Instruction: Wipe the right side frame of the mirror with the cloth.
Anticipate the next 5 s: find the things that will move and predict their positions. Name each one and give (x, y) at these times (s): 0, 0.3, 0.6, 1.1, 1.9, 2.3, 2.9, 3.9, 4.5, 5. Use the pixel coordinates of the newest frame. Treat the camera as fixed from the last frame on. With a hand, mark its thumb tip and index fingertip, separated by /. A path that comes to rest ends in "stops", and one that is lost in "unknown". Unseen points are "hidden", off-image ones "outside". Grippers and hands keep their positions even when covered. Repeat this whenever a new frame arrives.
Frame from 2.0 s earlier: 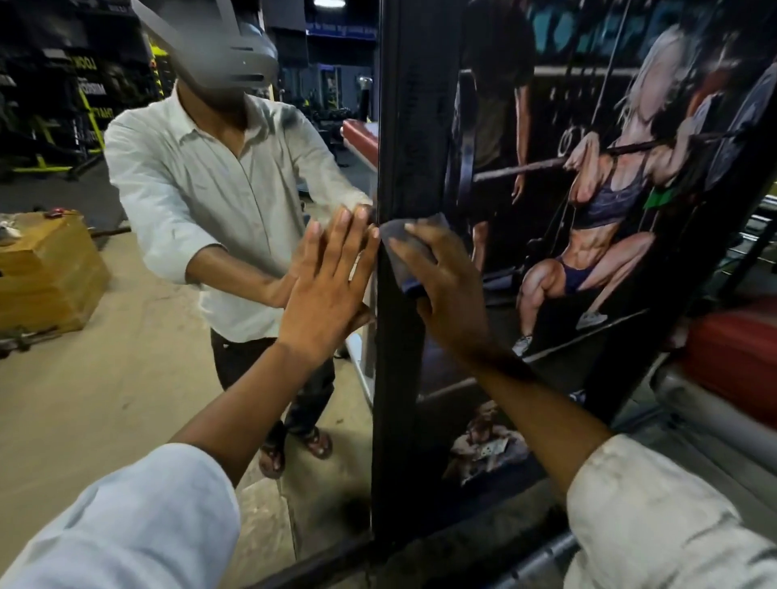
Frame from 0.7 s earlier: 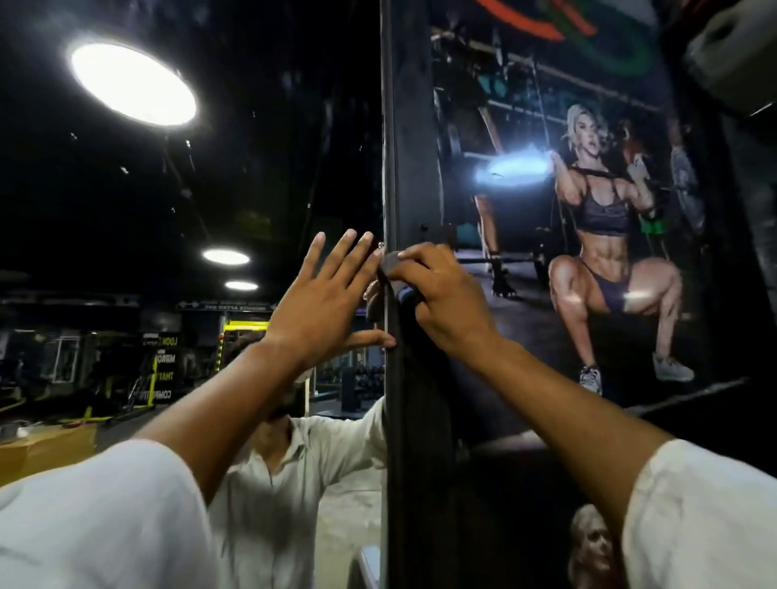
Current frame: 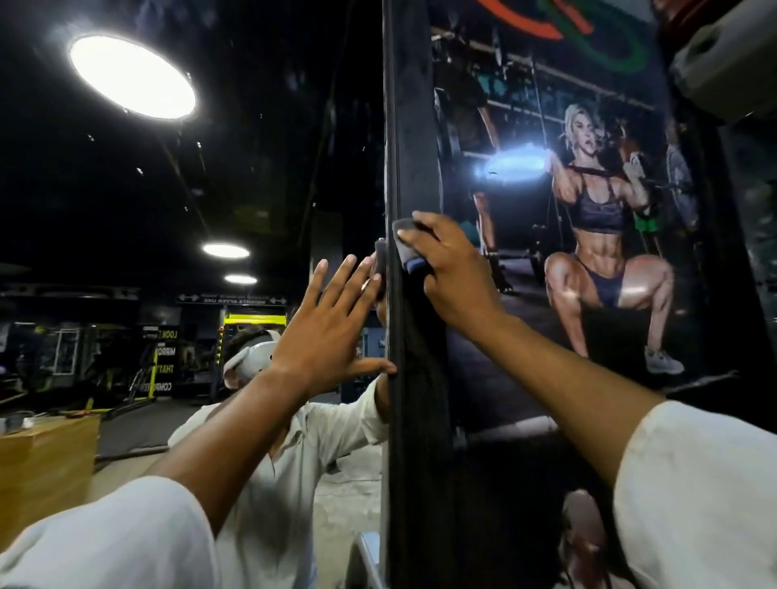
gray cloth with blue trim: (410, 245) (408, 396) (417, 303) (432, 501) (411, 467) outside outside outside outside outside
left hand: (398, 361)/(373, 268) (393, 401)/(376, 310) (391, 447)/(379, 347) (395, 456)/(377, 369) (376, 582)/(366, 467) outside/(388, 551) outside/(381, 552) outside outside outside
right hand: (432, 270)/(408, 237) (410, 435)/(387, 383) (436, 324)/(413, 288) (448, 540)/(418, 480) (427, 496)/(407, 454) outside outside/(427, 565) outside outside outside

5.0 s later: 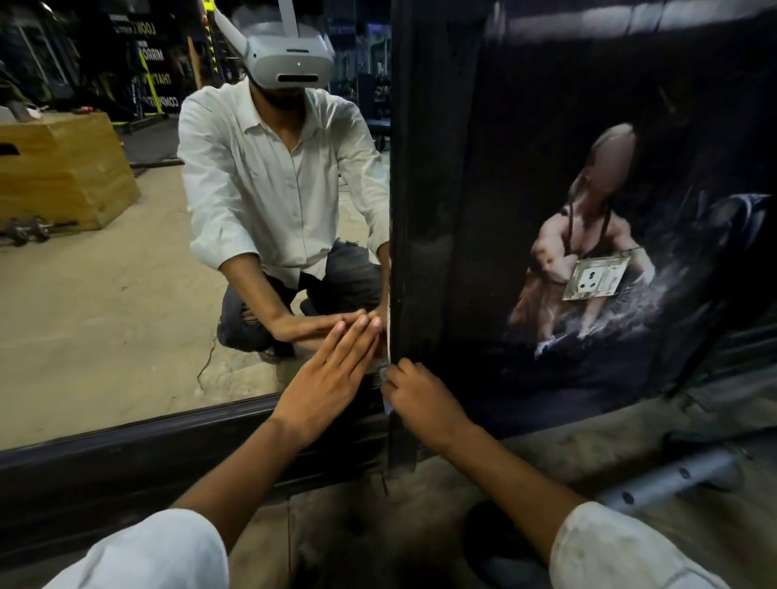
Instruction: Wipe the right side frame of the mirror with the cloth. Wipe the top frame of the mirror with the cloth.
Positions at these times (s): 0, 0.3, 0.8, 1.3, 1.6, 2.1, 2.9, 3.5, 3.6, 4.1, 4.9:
gray cloth with blue trim: (388, 389) (415, 267) (409, 399) (412, 401) (405, 400) (399, 435) hidden hidden hidden hidden hidden
left hand: (349, 363)/(372, 327) (362, 434)/(373, 374) (368, 447)/(372, 384) (375, 452)/(373, 384) (376, 455)/(373, 384) (385, 458)/(390, 404) unknown
right hand: (394, 404)/(389, 394) (443, 285)/(425, 250) (419, 415)/(409, 396) (419, 421)/(416, 393) (414, 416)/(409, 398) (398, 425)/(391, 415) unknown

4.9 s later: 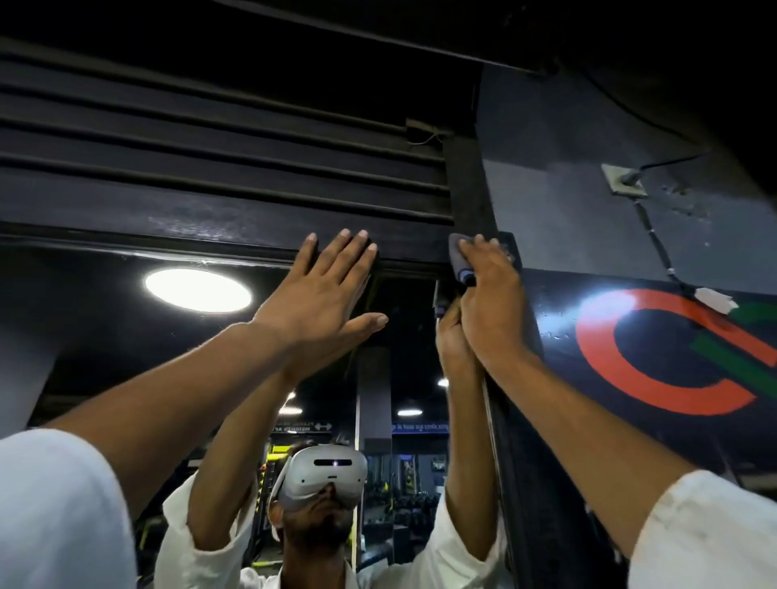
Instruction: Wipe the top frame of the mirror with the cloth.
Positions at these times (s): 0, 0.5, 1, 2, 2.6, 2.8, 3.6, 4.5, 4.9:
gray cloth with blue trim: (464, 256) (404, 236) (328, 244) (306, 209) (292, 252) (264, 228) (121, 212) (138, 215) (91, 213)
left hand: (383, 312)/(371, 242) (316, 305)/(309, 240) (292, 305)/(298, 240) (211, 301)/(214, 233) (214, 302)/(215, 233) (172, 303)/(195, 238) (23, 288)/(48, 215) outside/(41, 228) outside
right hand: (476, 292)/(467, 249) (416, 269)/(401, 223) (350, 265)/(337, 219) (320, 240)/(312, 198) (307, 282)/(300, 234) (281, 252)/(274, 211) (135, 238)/(134, 195) (147, 249)/(151, 204) (104, 254)/(106, 199)

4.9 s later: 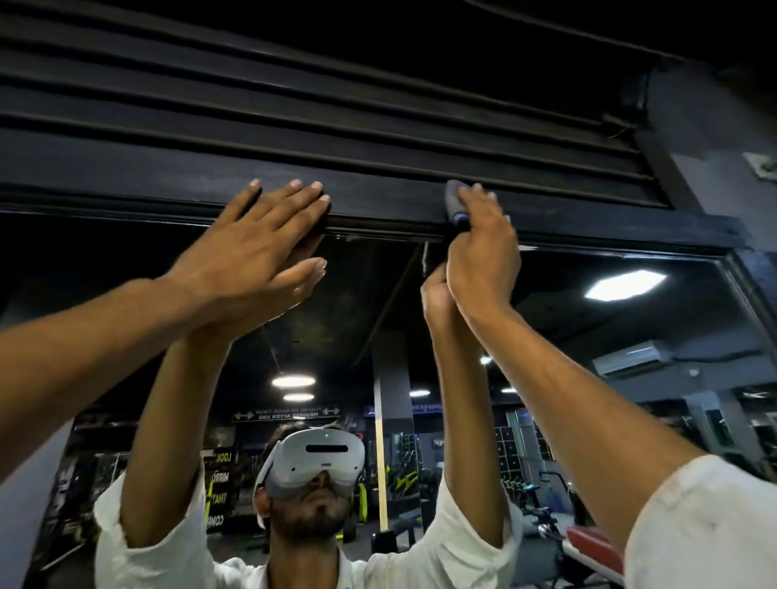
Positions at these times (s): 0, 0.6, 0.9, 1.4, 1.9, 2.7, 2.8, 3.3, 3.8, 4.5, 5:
gray cloth with blue trim: (458, 204) (319, 182) (301, 202) (268, 183) (158, 199) (66, 192) (6, 180) outside outside outside outside
left hand: (326, 257)/(325, 192) (241, 248)/(250, 179) (225, 250)/(236, 182) (170, 239)/(187, 169) (145, 243)/(168, 169) outside outside outside outside outside outside
right hand: (477, 241)/(469, 191) (335, 186)/(322, 173) (314, 231)/(310, 183) (281, 189)/(281, 169) (168, 214)/(166, 171) (69, 222)/(79, 175) (14, 214)/(21, 164) outside outside outside outside

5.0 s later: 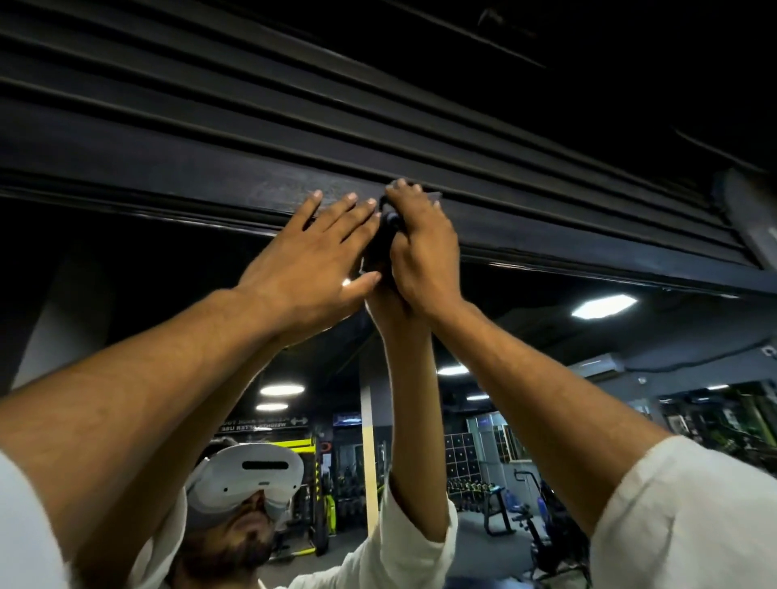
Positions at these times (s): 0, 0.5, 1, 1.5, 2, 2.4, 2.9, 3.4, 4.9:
gray cloth with blue trim: (393, 205) (406, 219) (325, 192) (290, 204) (225, 165) (168, 174) (70, 132) outside outside
left hand: (383, 269)/(378, 204) (346, 264)/(347, 203) (204, 240)/(219, 168) (160, 257)/(161, 169) (83, 224)/(103, 142) (56, 234)/(78, 146) outside outside outside
right hand: (401, 229)/(395, 193) (420, 245)/(410, 202) (338, 219)/(324, 175) (294, 230)/(295, 187) (234, 178)/(227, 151) (169, 205)/(188, 158) (70, 143)/(78, 135) outside outside

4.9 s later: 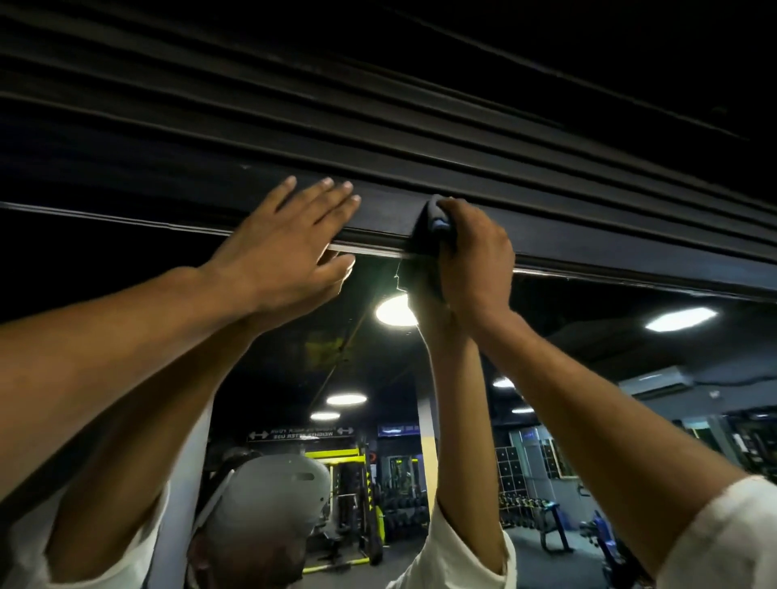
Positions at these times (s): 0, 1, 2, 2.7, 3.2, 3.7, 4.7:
gray cloth with blue trim: (438, 220) (378, 201) (182, 197) (124, 198) (24, 165) outside outside
left hand: (356, 256)/(355, 192) (279, 254)/(293, 187) (56, 235)/(100, 156) (3, 233)/(29, 150) outside outside outside
right hand: (445, 228)/(443, 203) (377, 193)/(380, 188) (181, 198)/(183, 176) (117, 184)/(131, 157) (20, 168)/(31, 138) outside outside

